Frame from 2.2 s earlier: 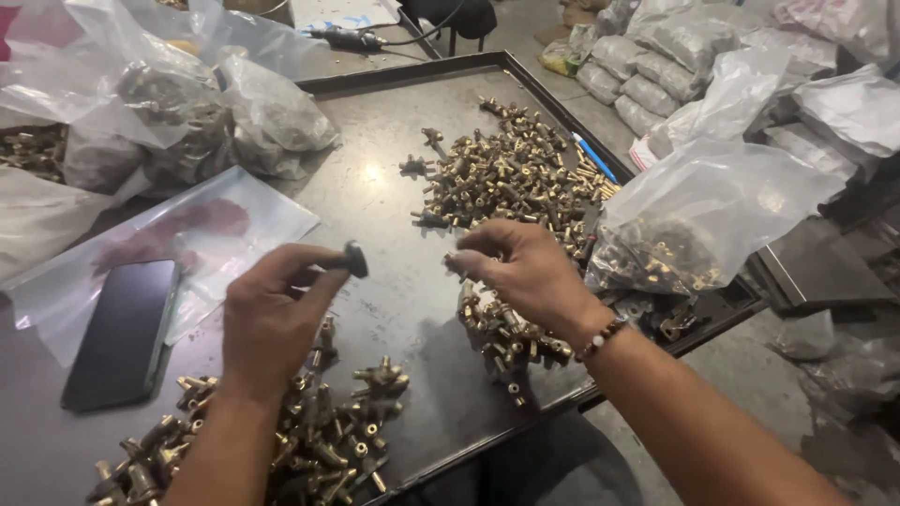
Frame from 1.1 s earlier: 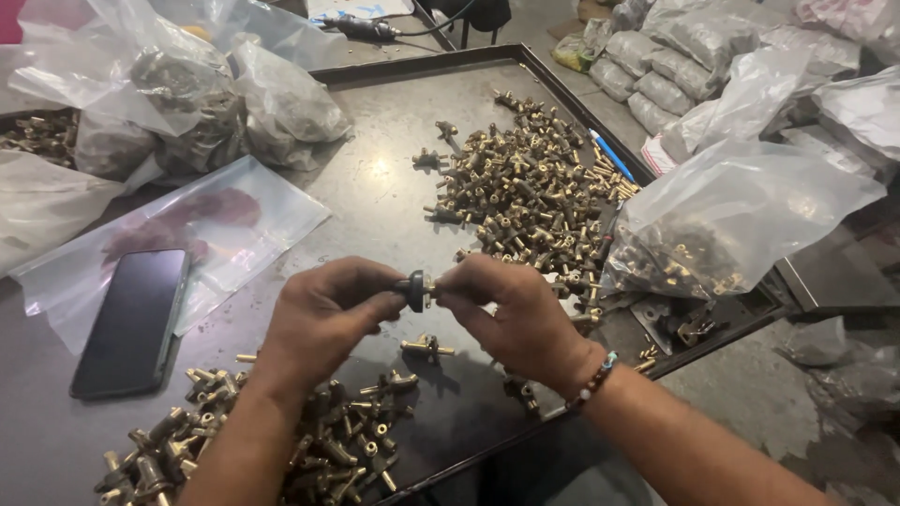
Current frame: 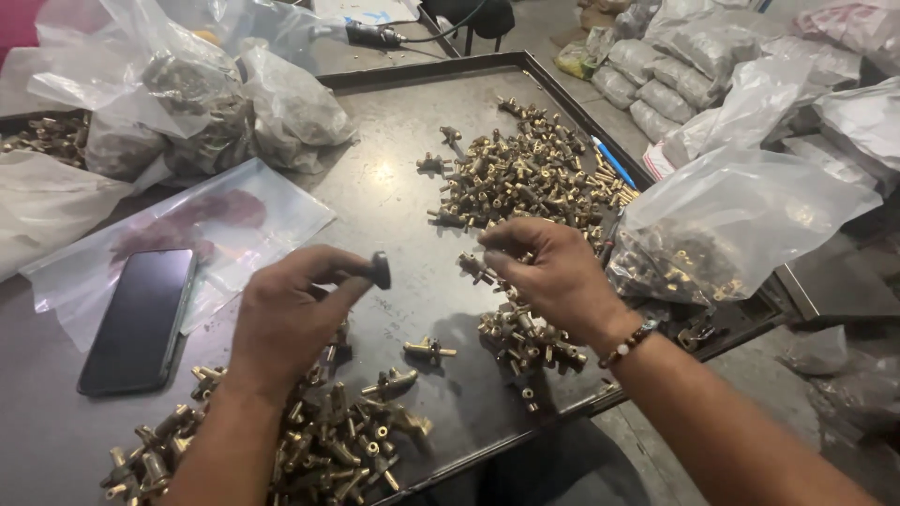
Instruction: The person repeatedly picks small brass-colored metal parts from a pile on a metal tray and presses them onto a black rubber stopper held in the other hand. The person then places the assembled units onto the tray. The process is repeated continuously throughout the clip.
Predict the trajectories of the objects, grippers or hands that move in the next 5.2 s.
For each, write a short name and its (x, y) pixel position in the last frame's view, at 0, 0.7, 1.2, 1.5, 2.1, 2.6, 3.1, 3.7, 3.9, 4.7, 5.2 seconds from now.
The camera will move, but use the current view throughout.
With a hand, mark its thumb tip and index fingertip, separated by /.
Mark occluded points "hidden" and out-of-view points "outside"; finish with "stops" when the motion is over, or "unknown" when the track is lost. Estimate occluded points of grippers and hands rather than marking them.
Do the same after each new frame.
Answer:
black rubber stopper: (380, 270) (400, 284) (398, 265) (400, 266) (402, 279) (412, 280) (398, 281) (405, 289) (407, 286) (431, 300) (431, 305)
small brass valve part: (474, 266) (469, 259) (429, 253) (427, 267) (427, 275) (437, 282) (393, 383) stops
small brass valve part: hidden hidden hidden hidden hidden hidden hidden (481, 336) (495, 332) (467, 300) (460, 305)
left hand: (368, 281)/(367, 264) (390, 297)/(388, 278) (385, 279)/(384, 265) (386, 278)/(385, 263) (389, 289)/(391, 277) (398, 292)/(399, 273) (382, 290)/(382, 270) (392, 299)/(390, 279) (395, 299)/(392, 279) (416, 313)/(420, 294) (414, 316)/(421, 298)
right hand: (479, 259)/(474, 244) (462, 265)/(479, 254) (443, 246)/(440, 246) (443, 260)/(441, 258) (429, 283)/(429, 274) (452, 278)/(446, 283) (486, 279)/(482, 264) (481, 347)/(483, 335) (494, 351)/(495, 335) (482, 306)/(475, 293) (472, 316)/(468, 301)

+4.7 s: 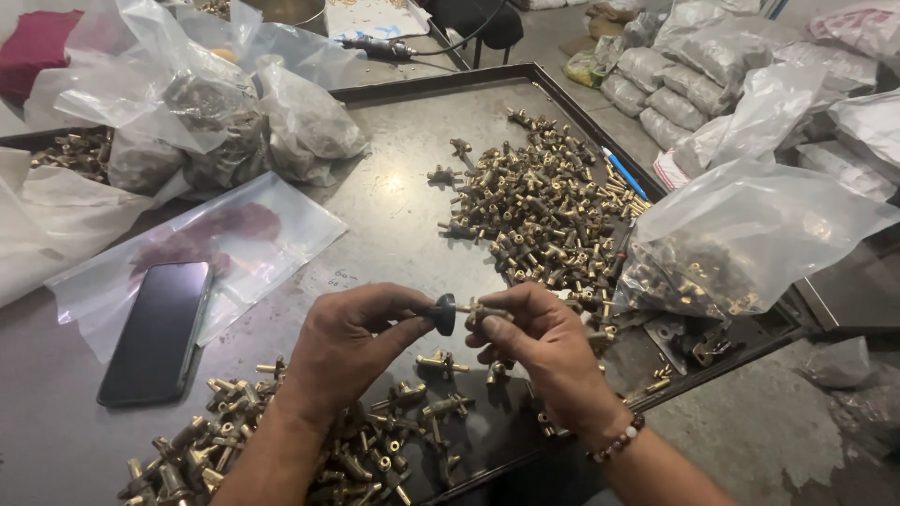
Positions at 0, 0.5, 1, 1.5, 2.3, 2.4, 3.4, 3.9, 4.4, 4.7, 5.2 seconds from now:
black rubber stopper: (444, 313) (445, 318) (443, 337) (444, 320) (425, 302) (430, 306) (450, 324) (400, 278) (424, 302) (450, 322) (465, 333)
small brass valve part: (480, 313) (473, 318) (462, 334) (469, 324) hidden hidden hidden hidden hidden hidden hidden
small brass valve part: hidden hidden hidden hidden (492, 363) (504, 319) (472, 327) (442, 380) hidden hidden hidden
small brass valve part: hidden hidden hidden hidden hidden hidden hidden (543, 422) (526, 401) (509, 336) (488, 340)
left hand: (430, 326)/(434, 308) (429, 330)/(435, 311) (428, 334)/(433, 326) (426, 333)/(432, 315) (412, 317)/(413, 299) (418, 319)/(421, 301) (436, 337)/(441, 319) (393, 293)/(390, 276) (412, 318)/(412, 297) (435, 333)/(436, 313) (444, 342)/(455, 325)
right hand: (494, 320)/(487, 307) (484, 329)/(480, 314) (471, 343)/(463, 329) (478, 317)/(469, 322) (493, 372)/(493, 361) (491, 341)/(499, 334) (477, 336)/(482, 326) (489, 354)/(470, 335) (534, 422)/(545, 396) (524, 347)/(505, 331) (505, 325)/(493, 360)

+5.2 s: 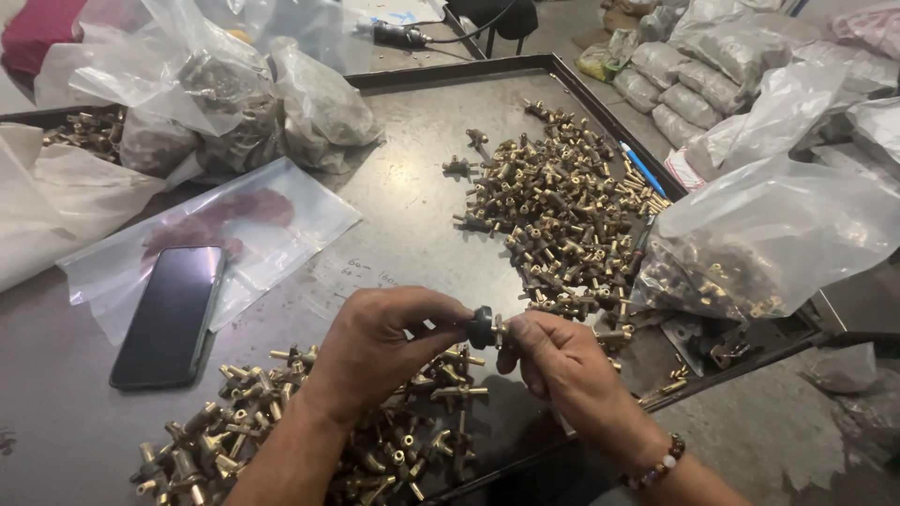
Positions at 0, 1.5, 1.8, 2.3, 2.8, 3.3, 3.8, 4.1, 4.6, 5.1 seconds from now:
black rubber stopper: (481, 327) (424, 289) (427, 289) (430, 279) (446, 304) (453, 306) (425, 282) (436, 291) (469, 313) (470, 328)
small brass valve part: hidden (465, 225) (461, 232) (466, 278) (469, 306) (476, 310) hidden hidden hidden hidden
small brass valve part: hidden hidden hidden hidden hidden hidden hidden (541, 357) (511, 316) (489, 326)
left hand: (460, 336)/(472, 319) (412, 300)/(409, 282) (412, 300)/(412, 283) (416, 291)/(418, 270) (428, 310)/(430, 293) (438, 317)/(439, 302) (412, 294)/(408, 275) (424, 304)/(422, 289) (455, 324)/(458, 309) (451, 333)/(453, 323)
right hand: (520, 320)/(507, 355) (467, 227)/(473, 212) (464, 235)/(472, 224) (483, 280)/(474, 283) (472, 303)/(461, 302) (480, 289)/(472, 318) (527, 371)/(511, 339) (552, 365)/(542, 348) (524, 317)/(518, 307) (497, 342)/(493, 325)

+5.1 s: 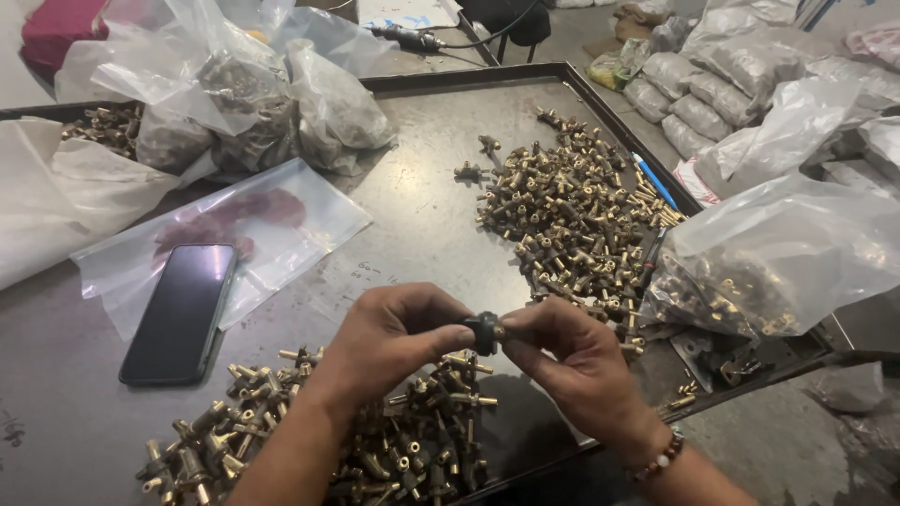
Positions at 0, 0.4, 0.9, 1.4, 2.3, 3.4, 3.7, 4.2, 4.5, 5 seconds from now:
black rubber stopper: (484, 333) (476, 327) (431, 280) (451, 308) (483, 335) (453, 310) (458, 311) (475, 315) (483, 326) (476, 320)
small brass valve part: (503, 332) (497, 334) (455, 372) hidden hidden hidden hidden hidden hidden hidden
small brass valve part: hidden hidden hidden (567, 337) (504, 335) hidden hidden hidden hidden hidden
small brass valve part: hidden hidden hidden hidden hidden hidden (585, 328) (551, 337) (506, 339) (508, 328)
left hand: (465, 338)/(466, 328) (462, 335)/(466, 318) (422, 297)/(420, 282) (437, 321)/(435, 303) (466, 339)/(470, 324) (437, 319)/(436, 301) (442, 321)/(442, 304) (458, 326)/(460, 311) (465, 335)/(471, 318) (464, 327)/(467, 314)
right hand: (510, 348)/(507, 331) (504, 334)/(501, 328) (538, 321)/(517, 294) (562, 340)/(577, 328) (512, 350)/(508, 330) (580, 351)/(556, 325) (585, 339)/(585, 327) (559, 359)/(556, 343) (516, 352)/(510, 338) (522, 337)/(511, 322)

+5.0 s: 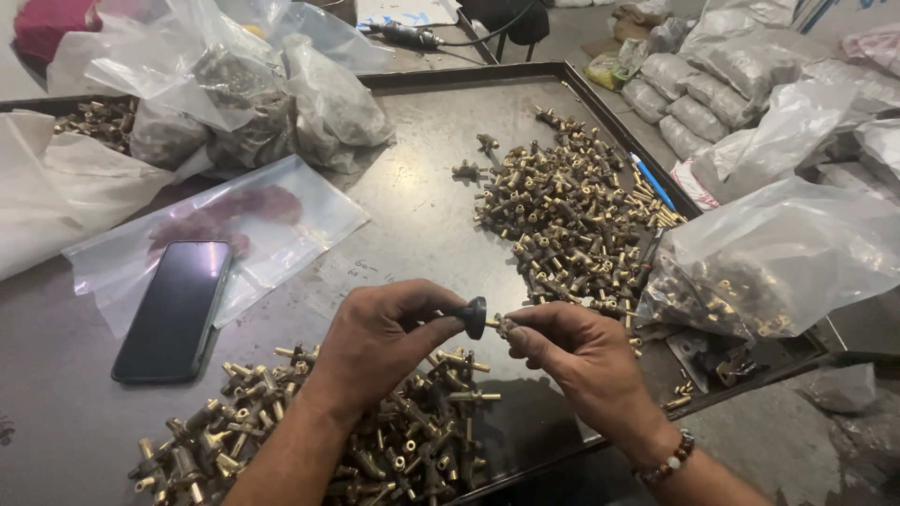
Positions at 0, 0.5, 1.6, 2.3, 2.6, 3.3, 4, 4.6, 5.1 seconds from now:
black rubber stopper: (474, 318) (464, 333) (440, 322) (431, 323) (475, 314) (471, 340) (437, 313) (460, 321) (473, 319)
small brass valve part: (506, 326) (486, 334) hidden hidden hidden hidden hidden hidden hidden
small brass valve part: hidden hidden (596, 348) (578, 338) (519, 317) (491, 338) (505, 360) hidden hidden
small brass valve part: hidden hidden hidden hidden hidden hidden hidden (534, 302) (506, 321)
left hand: (462, 325)/(465, 312) (449, 328)/(455, 319) (427, 319)/(430, 306) (419, 324)/(427, 305) (458, 321)/(460, 306) (455, 331)/(462, 323) (430, 328)/(435, 317) (444, 329)/(448, 312) (460, 329)/(461, 317)
right hand: (520, 335)/(508, 320) (498, 347)/(494, 326) (609, 361)/(593, 333) (581, 345)/(579, 328) (534, 314)/(517, 321) (499, 354)/(493, 341) (529, 356)/(513, 358) (526, 323)/(530, 316) (519, 328)/(511, 315)

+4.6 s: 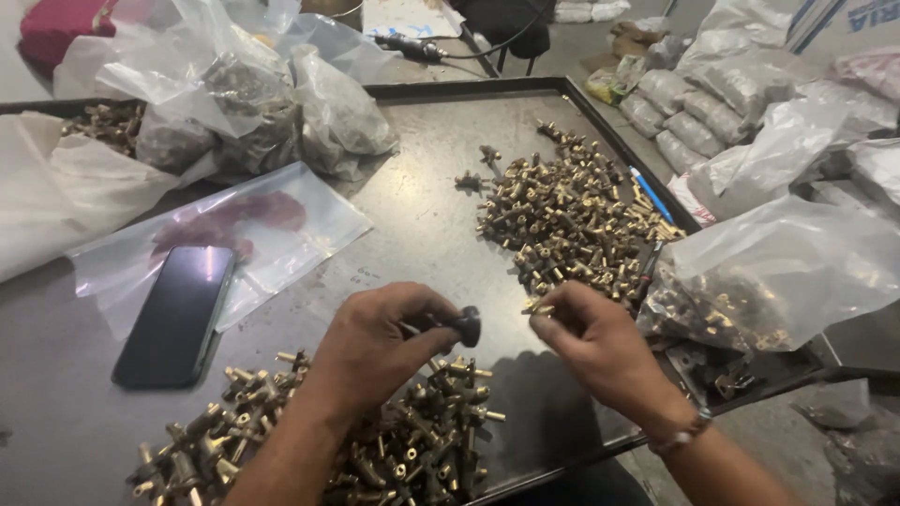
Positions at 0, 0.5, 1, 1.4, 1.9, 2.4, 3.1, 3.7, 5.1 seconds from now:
black rubber stopper: (468, 326) (481, 325) (475, 343) (487, 335) (454, 306) (483, 334) (486, 350) (445, 295) (477, 309)
small brass valve part: (540, 309) (512, 327) (500, 344) (508, 336) hidden hidden hidden hidden hidden
small brass valve part: hidden hidden hidden hidden (610, 360) (555, 349) (507, 351) (514, 344) hidden
left hand: (452, 333)/(457, 317) (469, 334)/(469, 323) (458, 336)/(466, 329) (473, 342)/(472, 336) (437, 320)/(438, 301) (466, 344)/(471, 328) (470, 341)/(477, 335) (434, 314)/(439, 299) (461, 321)/(462, 304)
right hand: (532, 330)/(536, 323) (526, 334)/(517, 321) (507, 359)/(504, 339) (524, 337)/(514, 337) (611, 365)/(611, 335) (573, 364)/(561, 345) (522, 366)/(516, 340) (542, 354)/(529, 340) (527, 316)/(518, 302)

